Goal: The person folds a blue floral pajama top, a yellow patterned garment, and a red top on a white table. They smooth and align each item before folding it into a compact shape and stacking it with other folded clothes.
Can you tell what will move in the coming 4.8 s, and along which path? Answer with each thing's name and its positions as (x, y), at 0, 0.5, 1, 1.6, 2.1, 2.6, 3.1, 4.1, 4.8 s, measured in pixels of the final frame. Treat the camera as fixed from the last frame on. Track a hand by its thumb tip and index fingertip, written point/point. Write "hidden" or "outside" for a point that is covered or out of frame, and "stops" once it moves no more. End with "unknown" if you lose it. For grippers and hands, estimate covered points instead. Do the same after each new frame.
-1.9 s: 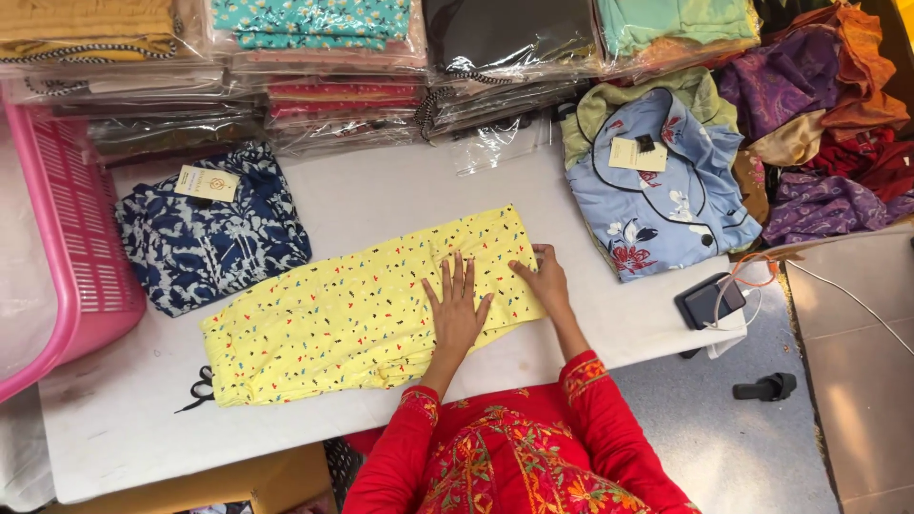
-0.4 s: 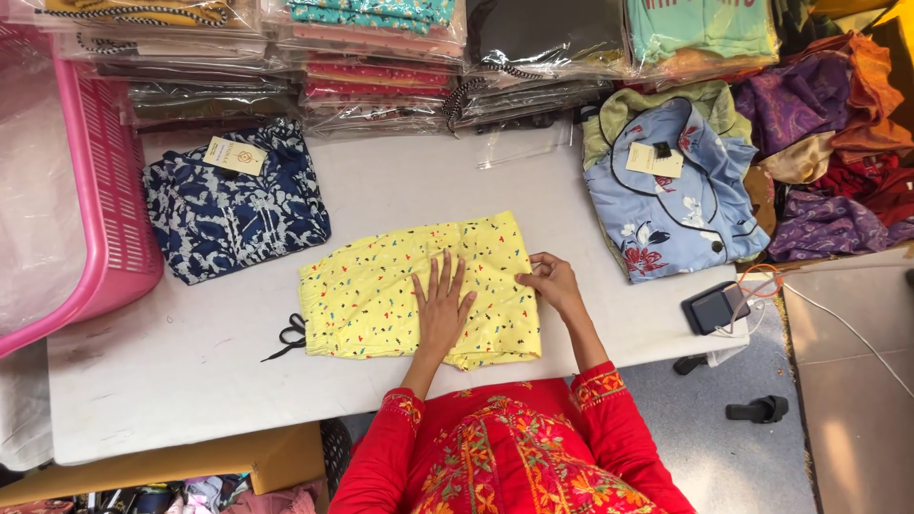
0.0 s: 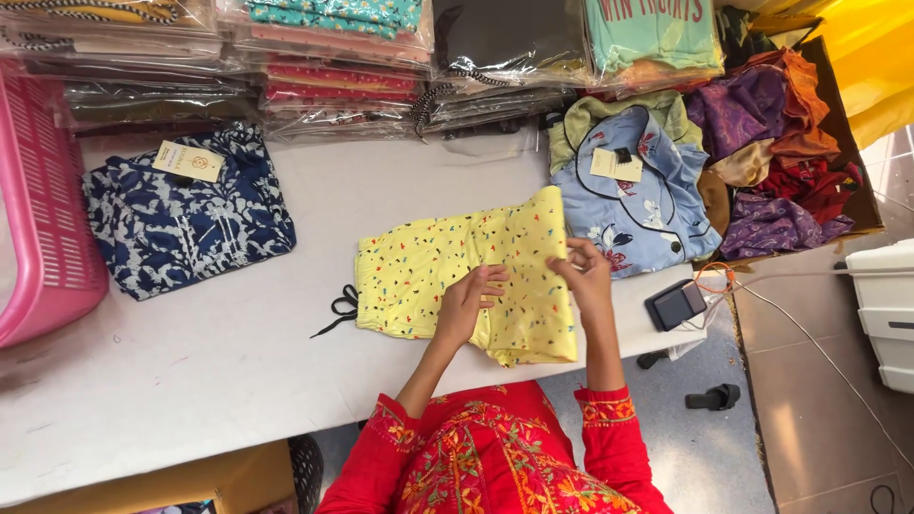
yellow patterned drawstring pants: (471, 278) (430, 285) (421, 292) (417, 285) (405, 231) (421, 256) (409, 254) (435, 269) outside
left hand: (477, 268)/(497, 267) (392, 281)/(385, 269) (414, 284)/(399, 254) (395, 281)/(363, 268) (435, 272)/(438, 224) (436, 288)/(418, 256) (406, 296)/(354, 290) (424, 298)/(390, 257) outside
right hand: (547, 262)/(554, 245) (426, 291)/(425, 263) (420, 272)/(418, 239) (438, 301)/(442, 257) (506, 290)/(510, 266) (428, 265)/(432, 232) (448, 245)/(472, 210) (466, 279)/(487, 244) outside

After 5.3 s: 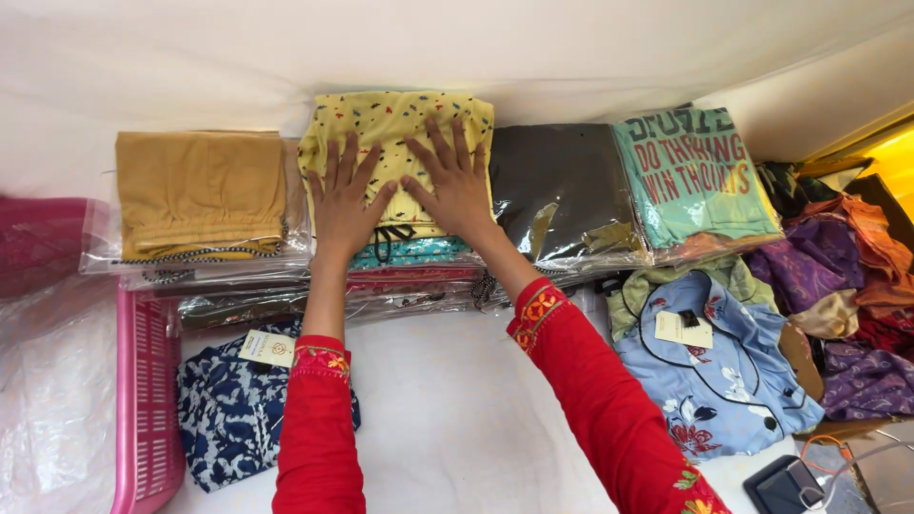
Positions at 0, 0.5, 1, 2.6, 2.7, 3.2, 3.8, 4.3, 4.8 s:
yellow patterned drawstring pants: (400, 161) (396, 157) (394, 179) stops
coral red long-sleeved top: hidden hidden hidden outside outside outside outside (520, 390) (469, 452)
left hand: (394, 184)/(376, 143) (376, 170)/(345, 132) outside/(508, 493) outside outside outside outside (397, 434)/(373, 444) outside
right hand: (403, 180)/(409, 136) (464, 358)/(478, 311) (534, 462)/(535, 437) (467, 434)/(471, 396) (465, 442)/(467, 405) outside outside/(453, 511) (613, 333)/(631, 333) (576, 481)/(577, 481)

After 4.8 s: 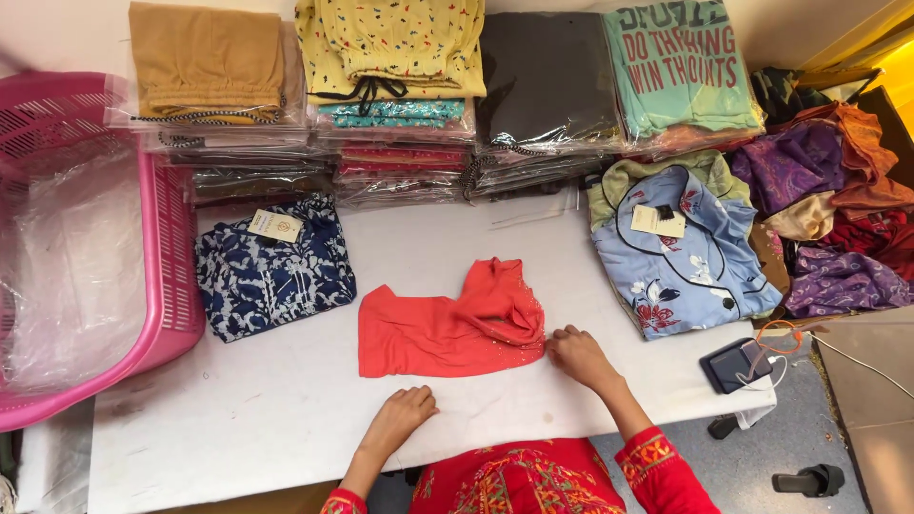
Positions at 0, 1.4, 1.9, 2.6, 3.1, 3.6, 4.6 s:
coral red long-sleeved top: (460, 328) (451, 282) (460, 283) (459, 290) (469, 333) (466, 333) (425, 229)
left hand: (428, 404)/(425, 400) (492, 385)/(490, 377) (395, 350)/(394, 350) (393, 359)/(386, 371) (443, 446)/(427, 450) (490, 370)/(482, 365) (157, 386)/(157, 361)
right hand: (554, 356)/(556, 356) (497, 366)/(495, 366) (563, 315)/(556, 296) (537, 304)/(547, 318) (563, 372)/(542, 350) (504, 433)/(521, 411) (681, 203)/(684, 197)

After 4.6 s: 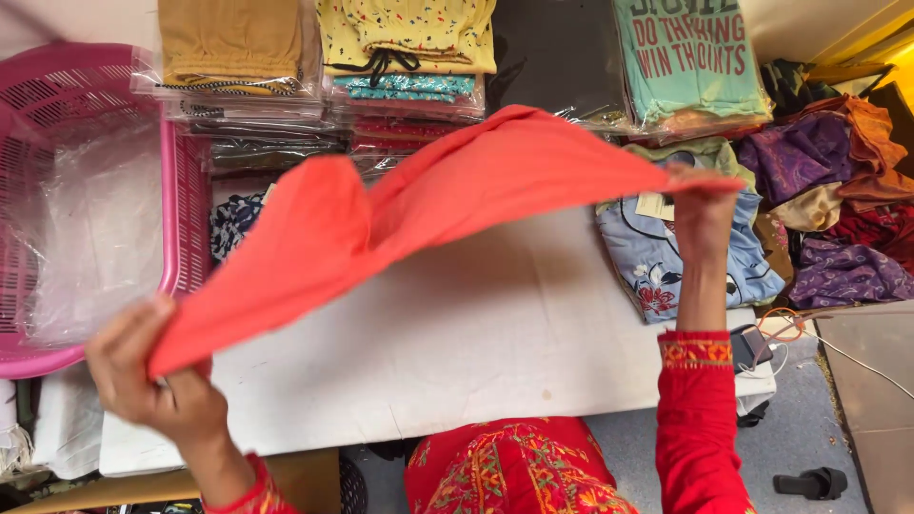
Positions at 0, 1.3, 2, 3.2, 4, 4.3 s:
coral red long-sleeved top: (428, 200) (452, 284) (447, 291) (441, 269) (445, 306) (443, 306)
left hand: (171, 332)/(173, 306) (349, 359)/(332, 354) (377, 433)/(336, 402) (358, 342)/(348, 339) (377, 348)/(353, 336) (365, 328)/(355, 319)
right hand: (681, 188)/(684, 182) (589, 326)/(602, 297) (571, 364)/(573, 319) (594, 312)/(591, 298) (601, 335)/(600, 319) (607, 332)/(609, 320)

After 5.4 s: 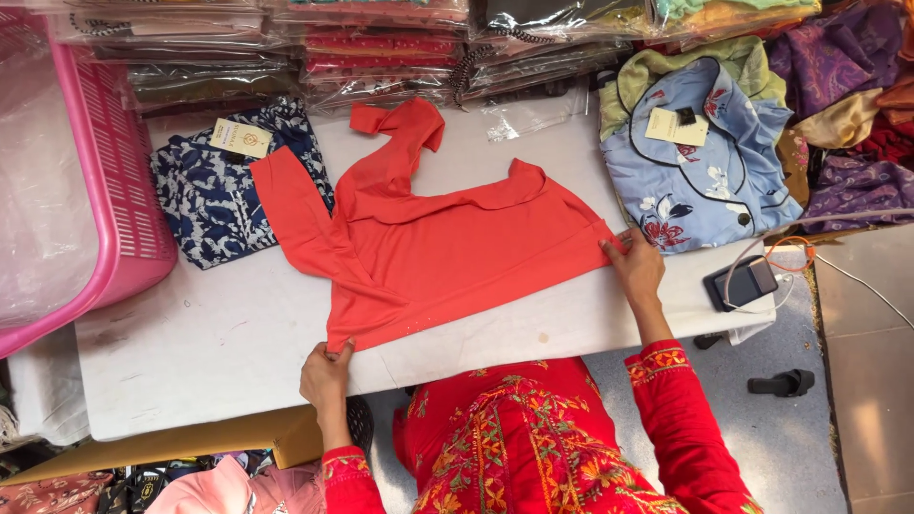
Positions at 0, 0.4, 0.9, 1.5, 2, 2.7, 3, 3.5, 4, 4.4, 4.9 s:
left hand: (357, 346)/(333, 353) (431, 331)/(416, 300) (286, 264)/(276, 258) (454, 336)/(465, 316) (355, 330)/(347, 310) (352, 343)/(352, 332) (355, 347)/(350, 330) (408, 313)/(387, 288) (364, 349)/(362, 334) (438, 321)/(430, 288) (411, 276)/(411, 275)
right hand: (603, 245)/(625, 236) (500, 308)/(500, 269) (589, 262)/(602, 233) (483, 300)/(491, 252) (461, 249)/(455, 231) (523, 256)/(551, 233) (544, 244)/(558, 226) (555, 254)/(576, 221) (551, 256)/(549, 226) (496, 291)/(492, 257) (547, 239)/(555, 222)

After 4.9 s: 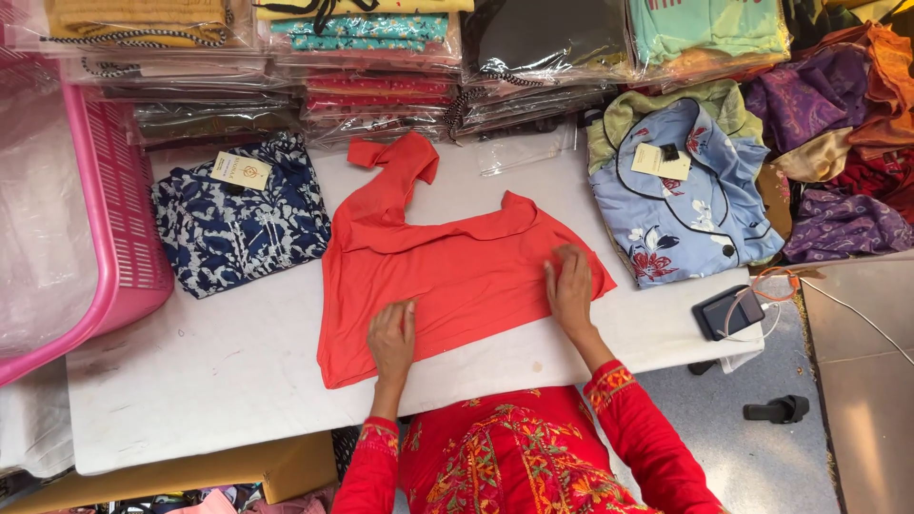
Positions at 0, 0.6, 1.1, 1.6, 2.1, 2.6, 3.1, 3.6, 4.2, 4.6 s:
coral red long-sleeved top: (443, 286) (454, 284) (454, 279) (455, 272) (454, 272) (456, 271) (458, 267) (457, 264) (455, 273) (447, 277)
left hand: (410, 305)/(410, 303) (378, 216)/(368, 204) (367, 216)/(349, 194) (359, 212)/(337, 191) (440, 271)/(426, 236) (416, 233)/(422, 201) (411, 214)/(405, 210) (382, 178)/(370, 160) (343, 159)/(336, 154) (312, 299)/(287, 292)
right hand: (544, 267)/(552, 250) (537, 219)/(536, 206) (556, 217)/(543, 187) (561, 199)/(582, 190) (569, 204)/(581, 177) (572, 202)/(552, 169) (581, 180)/(585, 166) (571, 194)/(552, 156) (581, 201)/(577, 189) (585, 218)/(579, 207)

